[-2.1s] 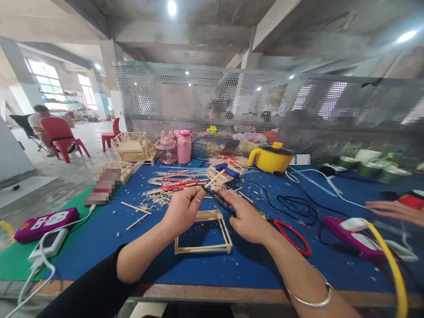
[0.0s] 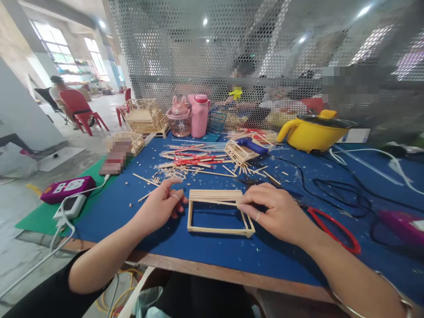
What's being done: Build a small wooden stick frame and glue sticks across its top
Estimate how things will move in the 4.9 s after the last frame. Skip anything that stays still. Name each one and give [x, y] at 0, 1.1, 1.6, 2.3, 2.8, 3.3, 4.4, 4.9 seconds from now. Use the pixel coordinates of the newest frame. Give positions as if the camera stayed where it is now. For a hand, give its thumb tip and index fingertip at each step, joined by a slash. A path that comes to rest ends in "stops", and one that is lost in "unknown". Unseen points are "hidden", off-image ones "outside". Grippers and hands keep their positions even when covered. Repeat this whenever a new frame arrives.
left hand: [186, 191]/[184, 182] [195, 201]/[189, 186] [195, 198]/[189, 185] [199, 201]/[188, 187] [197, 203]/[186, 188] [193, 201]/[181, 188] [183, 218]/[173, 201] [181, 223]/[172, 202]
right hand: [240, 204]/[240, 210] [246, 209]/[247, 211] [241, 204]/[243, 208] [248, 209]/[247, 196] [245, 213]/[242, 196] [245, 204]/[245, 192] [239, 205]/[241, 210] [245, 207]/[248, 204]

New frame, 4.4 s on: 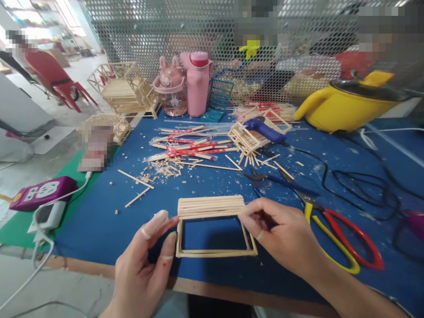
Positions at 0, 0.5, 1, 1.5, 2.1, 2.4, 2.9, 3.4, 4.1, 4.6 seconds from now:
thin wooden stick: [211, 215] [212, 218] [212, 216] [220, 217] [215, 221] [213, 221] [215, 225] [212, 219] [209, 212] [209, 210]
left hand: [173, 237]/[162, 214] [172, 241]/[161, 214] [173, 226]/[158, 202] [182, 216]/[164, 190] [182, 215]/[167, 191] [184, 217]/[168, 190] [185, 218]/[169, 191] [182, 223]/[165, 192] [179, 210]/[169, 192] [176, 204]/[167, 186]
right hand: [243, 215]/[246, 222] [252, 220]/[256, 217] [250, 215]/[246, 220] [253, 214]/[253, 218] [250, 231]/[242, 240] [246, 227]/[242, 240] [250, 231]/[248, 248] unknown

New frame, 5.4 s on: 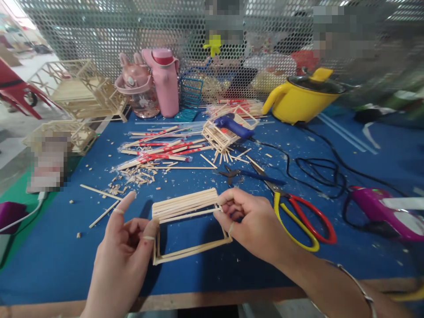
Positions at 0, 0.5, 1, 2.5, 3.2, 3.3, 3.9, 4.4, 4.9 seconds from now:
thin wooden stick: [188, 216] [187, 212] [189, 211] [192, 209] [206, 205] [206, 205] [206, 205] [206, 205] [197, 206]
left hand: [160, 222]/[135, 194] [159, 220]/[131, 192] [158, 217]/[130, 193] [175, 252]/[171, 216] [214, 277]/[202, 210] [215, 280]/[201, 212] [203, 250]/[200, 208] [185, 218]/[200, 196] [188, 213]/[207, 201]
right hand: [218, 211]/[220, 211] [215, 206]/[221, 205] [216, 204]/[222, 200] [215, 201]/[222, 211] [238, 190]/[233, 183] [235, 193]/[230, 189] [231, 200]/[231, 204] [249, 142]/[248, 134] [220, 136]/[232, 120]

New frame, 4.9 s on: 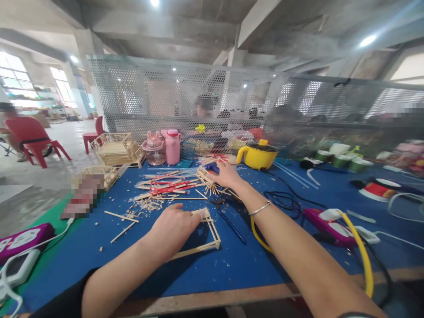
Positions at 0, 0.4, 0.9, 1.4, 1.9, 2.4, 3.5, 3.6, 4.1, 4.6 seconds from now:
thin wooden stick: [195, 220] [190, 221] [202, 216] [182, 190] [185, 199] [186, 201] [178, 197] [179, 199] stops
blue hot glue gun: [211, 167] [215, 169] [215, 169] [215, 169] [211, 164] [213, 166] [233, 208] [235, 212] [227, 212] [229, 212]
left hand: [189, 220]/[201, 215] [173, 192]/[177, 184] [198, 224]/[204, 205] [175, 197]/[175, 202] [179, 203]/[177, 211] [181, 206]/[177, 213] [178, 205]/[176, 211] [178, 207]/[177, 213] [179, 212]/[181, 214] [178, 211]/[180, 214]
right hand: [207, 175]/[214, 166] [206, 223]/[211, 220] [209, 217]/[212, 225] [213, 171]/[217, 168] [210, 170]/[214, 162] [214, 168]/[215, 162] [238, 213]/[245, 225] [241, 220]/[247, 232] [233, 219]/[241, 233] [235, 219]/[229, 214]

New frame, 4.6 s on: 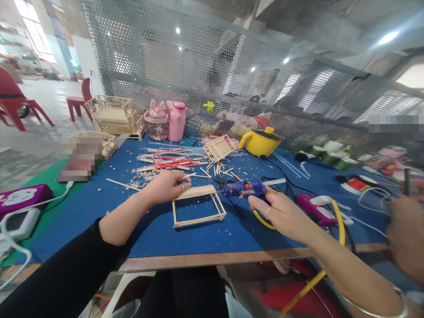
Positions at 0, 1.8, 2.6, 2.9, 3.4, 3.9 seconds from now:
thin wooden stick: [189, 176] [174, 153] [181, 156] [183, 156] [184, 157] [186, 162]
blue hot glue gun: [244, 188] [198, 194] [242, 144] [228, 147] stops
left hand: [188, 185]/[188, 188] [169, 156]/[172, 160] [175, 158]/[178, 164] [177, 159]/[177, 168] [178, 160]/[175, 171] [180, 167]/[187, 164]
right hand: [248, 195]/[239, 191] [204, 200]/[210, 213] [241, 152]/[241, 147] [231, 155]/[228, 143] [227, 158]/[231, 148] [226, 152]/[229, 143]

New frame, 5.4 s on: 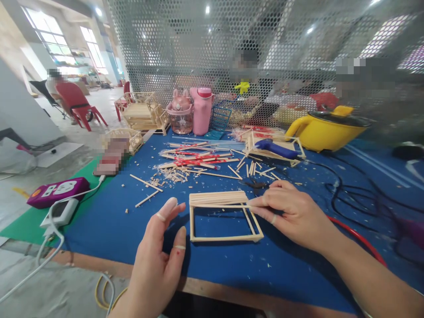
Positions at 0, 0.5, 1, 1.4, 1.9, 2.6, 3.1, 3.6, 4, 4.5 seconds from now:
left hand: [182, 231]/[174, 199] [189, 236]/[180, 200] [191, 240]/[183, 202] [189, 239]/[178, 202] [181, 181]/[168, 142] [219, 211]/[239, 183] [217, 208]/[238, 188] unknown
right hand: [252, 208]/[248, 210] [252, 207]/[248, 209] [251, 203]/[248, 203] [261, 198]/[253, 191] [262, 193]/[255, 191] [264, 189]/[262, 192] [256, 201]/[239, 195] [262, 200]/[254, 192] [257, 201]/[253, 194] [256, 201]/[252, 196]

